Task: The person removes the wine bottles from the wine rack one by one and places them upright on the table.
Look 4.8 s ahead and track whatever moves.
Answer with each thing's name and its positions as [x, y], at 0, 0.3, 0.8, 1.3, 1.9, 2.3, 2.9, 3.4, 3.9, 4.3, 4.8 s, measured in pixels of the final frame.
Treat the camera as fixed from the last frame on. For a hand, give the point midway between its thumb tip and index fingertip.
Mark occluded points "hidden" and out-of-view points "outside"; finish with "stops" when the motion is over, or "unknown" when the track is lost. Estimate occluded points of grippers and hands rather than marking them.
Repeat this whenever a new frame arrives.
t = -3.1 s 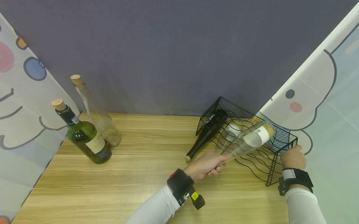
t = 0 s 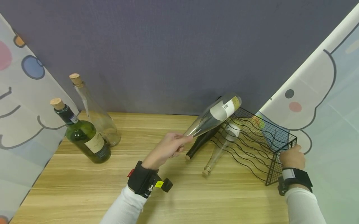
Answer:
clear glass wine bottle with white label: [211, 118] [204, 117] [190, 114] [177, 114] [170, 118] [168, 120] [166, 122] [164, 125] [162, 126] stops
left hand: [191, 144] [187, 142] [171, 139] [160, 138] [153, 140] [150, 142] [150, 142] [152, 142] [152, 143] [152, 143] [149, 140]

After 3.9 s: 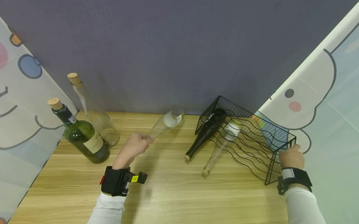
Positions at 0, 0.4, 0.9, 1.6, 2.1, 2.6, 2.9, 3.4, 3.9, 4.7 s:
clear glass wine bottle with white label: [162, 126] [162, 127] [162, 128] [158, 122] [152, 124] [152, 128] [153, 127] [160, 128] [161, 131] [160, 128]
left hand: [151, 143] [151, 143] [148, 140] [136, 123] [122, 123] [127, 123] [131, 123] [144, 128] [161, 136] [166, 137]

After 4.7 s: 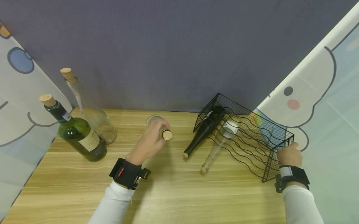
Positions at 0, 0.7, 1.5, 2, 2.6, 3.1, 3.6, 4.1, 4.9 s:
clear glass wine bottle with white label: [158, 126] [160, 126] [159, 137] [160, 144] [171, 145] [170, 145] [164, 144] [159, 143] [146, 141]
left hand: [164, 135] [165, 126] [164, 122] [168, 124] [180, 129] [180, 127] [174, 127] [166, 125] [151, 124]

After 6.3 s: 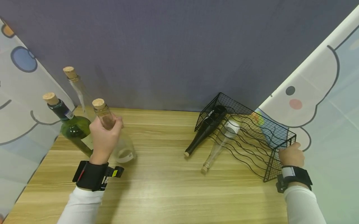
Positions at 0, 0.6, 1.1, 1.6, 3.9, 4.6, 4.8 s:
clear glass wine bottle with white label: [117, 137] [104, 139] [94, 146] [82, 149] stops
left hand: [114, 120] [98, 123] [86, 128] [74, 131] [28, 119] [167, 119] [180, 120]

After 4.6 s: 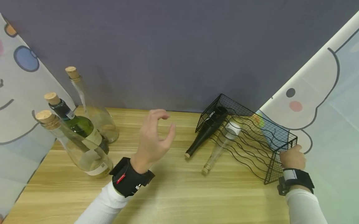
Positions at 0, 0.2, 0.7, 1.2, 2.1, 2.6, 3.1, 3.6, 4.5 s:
slim black wine bottle: [209, 129] [209, 129] [209, 129] [210, 128] [210, 128] [210, 128] [209, 130] [209, 130] [203, 134]
left hand: [169, 120] [181, 121] [192, 125] [196, 140] [196, 143] [198, 148] [198, 150] [199, 153] [192, 156]

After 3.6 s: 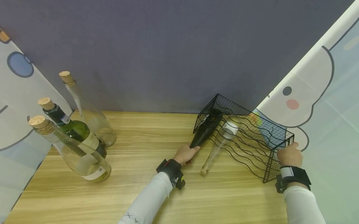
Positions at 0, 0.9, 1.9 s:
slim black wine bottle: [205, 130] [200, 135] [193, 140]
left hand: [197, 154] [190, 157] [181, 164]

